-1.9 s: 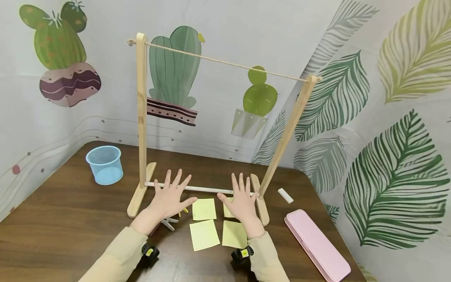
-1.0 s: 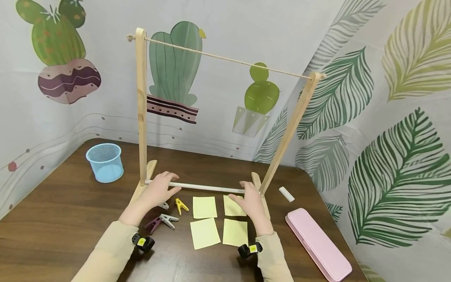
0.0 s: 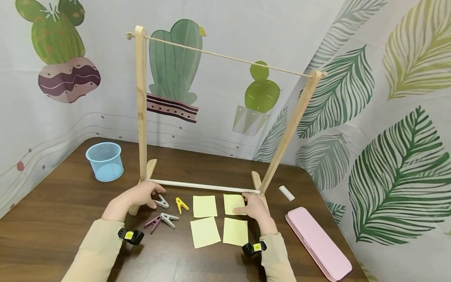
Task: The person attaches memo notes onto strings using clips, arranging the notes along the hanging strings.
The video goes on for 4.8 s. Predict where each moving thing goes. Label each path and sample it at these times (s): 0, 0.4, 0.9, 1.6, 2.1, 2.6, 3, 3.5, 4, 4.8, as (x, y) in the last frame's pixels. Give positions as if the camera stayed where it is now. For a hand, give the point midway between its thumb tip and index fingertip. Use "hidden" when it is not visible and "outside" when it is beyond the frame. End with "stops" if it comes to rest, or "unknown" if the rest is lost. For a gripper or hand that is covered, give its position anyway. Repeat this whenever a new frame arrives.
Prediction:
grey clothespin: (162, 202) (162, 202) (163, 202) (162, 201) (164, 197) (169, 191) (169, 189) (168, 187) (171, 188) (175, 175)
yellow memo note: (234, 204) (234, 204) (235, 205) (236, 205) (236, 202) (236, 201) (236, 201) (234, 201) (232, 200) (222, 192)
left hand: (160, 201) (159, 201) (159, 201) (158, 201) (163, 195) (168, 186) (171, 182) (172, 178) (174, 181) (179, 171)
right hand: (238, 202) (238, 202) (238, 204) (241, 202) (240, 200) (238, 201) (238, 201) (236, 202) (234, 200) (224, 191)

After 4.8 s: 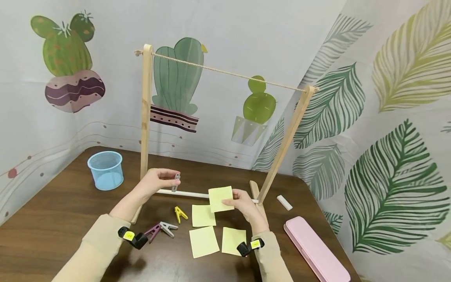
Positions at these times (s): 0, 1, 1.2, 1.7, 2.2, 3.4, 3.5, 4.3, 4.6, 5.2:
grey clothespin: (175, 183) (177, 101) (178, 87) (178, 48) (171, 42) (170, 51) (170, 53) stops
yellow memo note: (221, 199) (187, 133) (185, 116) (174, 87) (172, 82) (172, 79) stops
left hand: (179, 179) (180, 101) (182, 83) (182, 41) (177, 31) (175, 36) (175, 37) (174, 40) (172, 42) (172, 31)
right hand: (223, 199) (191, 133) (188, 116) (177, 88) (176, 83) (175, 79) (174, 80) (175, 80) (174, 80) (177, 86)

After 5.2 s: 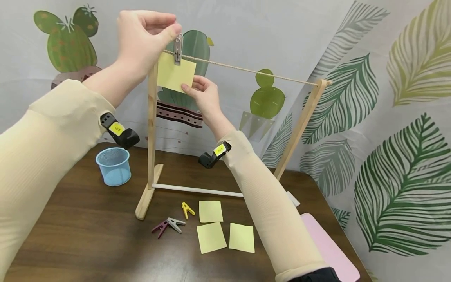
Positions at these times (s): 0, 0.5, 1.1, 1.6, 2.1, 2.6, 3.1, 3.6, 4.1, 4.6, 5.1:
left hand: (179, 23) (193, 49) (194, 111) (190, 145) (190, 167) (191, 181) (192, 196) (190, 206) (190, 210) (190, 213) (190, 215)
right hand: (183, 81) (187, 95) (202, 130) (210, 158) (216, 177) (217, 188) (216, 197) (216, 205) stops

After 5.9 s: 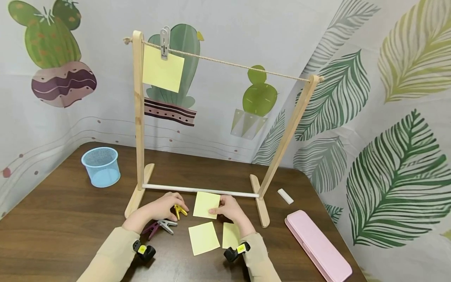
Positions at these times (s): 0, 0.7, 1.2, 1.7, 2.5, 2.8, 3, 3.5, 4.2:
yellow clothespin: (180, 211) (178, 211) (180, 207) (182, 205) (185, 197) (184, 188) (185, 180) (187, 153) (209, 92)
yellow memo note: (206, 205) (206, 205) (206, 206) (206, 205) (207, 200) (206, 191) (206, 183) (208, 154) (208, 106)
left hand: (183, 218) (183, 217) (186, 212) (187, 207) (190, 199) (190, 191) (190, 183) (193, 156) (212, 95)
right hand: (211, 210) (210, 211) (211, 210) (210, 210) (210, 202) (210, 194) (210, 186) (211, 156) (211, 107)

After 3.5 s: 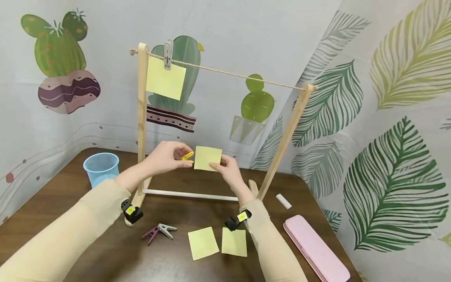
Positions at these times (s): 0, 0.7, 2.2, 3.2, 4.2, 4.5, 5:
yellow clothespin: (187, 157) (208, 100) (208, 55) (208, 64) stops
yellow memo note: (208, 158) (207, 113) (206, 89) stops
left hand: (193, 160) (212, 102) (214, 44) (213, 52) (213, 52) (209, 49) (191, 60)
right hand: (210, 161) (211, 113) (209, 92) (210, 89) (211, 91) (210, 95) (216, 111)

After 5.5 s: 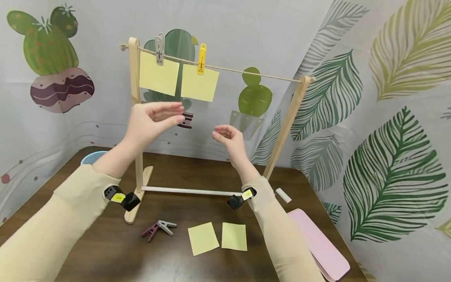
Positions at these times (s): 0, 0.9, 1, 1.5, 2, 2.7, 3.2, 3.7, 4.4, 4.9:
grey clothespin: (166, 226) (166, 226) (166, 226) (166, 226) (166, 226) (168, 227) (171, 222) (171, 214) stops
yellow memo note: (204, 239) (204, 239) (204, 239) (204, 239) (203, 239) (202, 231) (202, 225) (203, 225) (202, 223) (202, 221)
left hand: (182, 111) (172, 174) (174, 179) (176, 198) (177, 219) (173, 230) (174, 227) (176, 219) stops
right hand: (215, 132) (210, 178) (209, 183) (204, 201) (206, 218) (207, 220) (207, 214) (207, 221) stops

